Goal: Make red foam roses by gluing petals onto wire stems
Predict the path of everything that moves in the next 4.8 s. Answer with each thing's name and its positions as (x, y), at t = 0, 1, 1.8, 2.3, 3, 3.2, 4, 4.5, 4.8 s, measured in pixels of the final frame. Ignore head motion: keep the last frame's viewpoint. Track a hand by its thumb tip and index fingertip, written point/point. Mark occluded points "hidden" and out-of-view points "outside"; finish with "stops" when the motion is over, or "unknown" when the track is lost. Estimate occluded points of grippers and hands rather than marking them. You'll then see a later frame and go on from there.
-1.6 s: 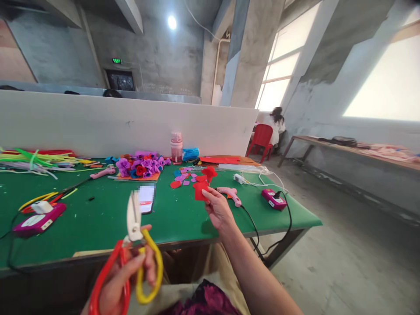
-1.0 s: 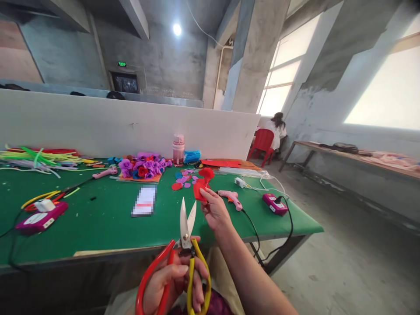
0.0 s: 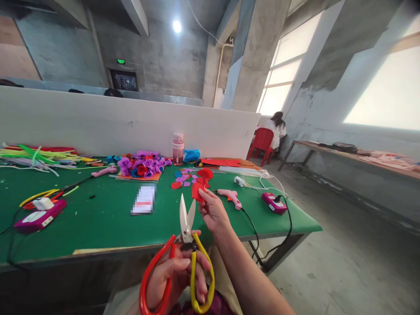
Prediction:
red and yellow scissors: (185, 245) (184, 239) (184, 243) (184, 243) (183, 244) (183, 244) (175, 239) (88, 210) (92, 206)
red foam rose on wire stem: (205, 175) (194, 175) (193, 175) (189, 177) (188, 177) (187, 178) (187, 182) (193, 166) (187, 157)
red foam petal: (198, 191) (193, 194) (193, 195) (190, 197) (188, 197) (188, 198) (187, 203) (194, 177) (186, 163)
left hand: (192, 261)/(207, 240) (192, 252)/(206, 247) (191, 255)/(201, 234) (191, 248)/(203, 236) (190, 250)/(198, 236) (189, 248)/(196, 231) (184, 241)/(194, 236) (93, 207)/(86, 217) (110, 195)/(108, 196)
right hand: (198, 190)/(201, 191) (197, 191)/(196, 199) (193, 197)/(193, 202) (191, 199)/(192, 204) (190, 199)/(191, 204) (189, 200)/(189, 205) (190, 203)/(190, 209) (194, 183)/(195, 190) (187, 170)/(186, 174)

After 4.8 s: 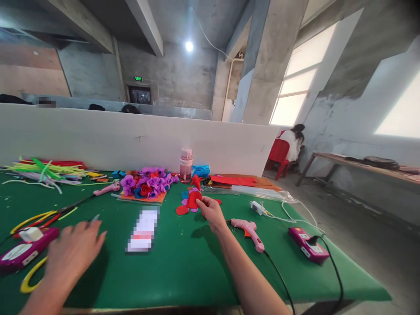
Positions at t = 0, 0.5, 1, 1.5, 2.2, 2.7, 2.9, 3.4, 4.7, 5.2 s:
red foam rose on wire stem: (196, 182) (205, 183) (206, 184) (209, 189) (179, 180) (195, 187) (192, 191) (191, 189) (192, 196) (196, 195)
red foam petal: (194, 199) (204, 193) (203, 193) (205, 207) (205, 207) (203, 214) (203, 209) (205, 207) (203, 199) (201, 198)
red foam petal: hidden hidden (196, 199) (197, 215) stops
left hand: (103, 229)/(102, 228) (199, 199)/(198, 201) (194, 199)/(193, 204) (190, 207)/(192, 207) (189, 193)/(192, 200) (190, 199)/(193, 206) (192, 204)/(192, 208) (194, 203)/(193, 207) (193, 203)/(198, 206) (201, 208)/(201, 207)
right hand: (196, 199)/(195, 202) (206, 197)/(206, 205) (206, 199)/(205, 206) (211, 207)/(209, 204) (205, 206)/(203, 210) (206, 219)/(204, 218) (206, 213)/(205, 213) (209, 212)/(209, 208) (205, 205)/(206, 204) (202, 213)/(202, 209)

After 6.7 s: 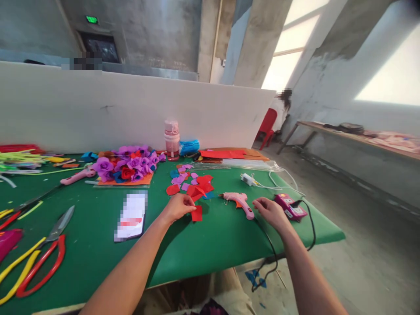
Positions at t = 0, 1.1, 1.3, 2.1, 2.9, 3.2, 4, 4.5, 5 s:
pink hot glue gun: (240, 200) (233, 210) (224, 209) (217, 207) (214, 208) (213, 208) (211, 209) (213, 207) (217, 206)
right hand: (253, 202)/(254, 208) (233, 215)/(233, 221) (225, 216)/(227, 222) (216, 216)/(216, 217) (216, 214)/(215, 215) (215, 216)/(217, 219) (214, 216)/(216, 219) (217, 216)/(218, 218) (220, 213)/(220, 215)

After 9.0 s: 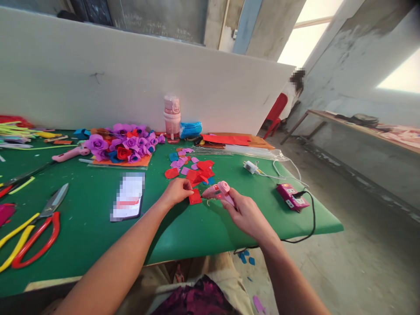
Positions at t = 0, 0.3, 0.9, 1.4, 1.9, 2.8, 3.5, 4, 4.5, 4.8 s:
pink hot glue gun: (220, 192) (211, 193) (218, 192) (209, 195) (220, 192) (241, 183) stops
red foam rose on wire stem: (193, 177) (193, 177) (193, 176) (193, 176) (193, 176) (177, 152) (189, 146) (195, 159) (185, 158) (179, 155)
red foam petal: (195, 197) (193, 198) (194, 197) (192, 197) (194, 196) (184, 172) (199, 159) (204, 153) (196, 156) (192, 159)
left hand: (192, 193)/(190, 193) (192, 192)/(190, 193) (192, 192)/(190, 193) (192, 193)/(190, 194) (192, 193)/(191, 193) (181, 170)/(176, 172) (182, 160)/(185, 162) (187, 168)/(188, 169) stops
right hand: (223, 199)/(221, 200) (214, 203)/(214, 202) (221, 200)/(219, 200) (213, 204)/(212, 204) (223, 201)/(220, 196) (191, 166)/(189, 170) (203, 161)/(201, 163) (205, 156)/(202, 158) (198, 159)/(194, 159) (196, 162)/(191, 164)

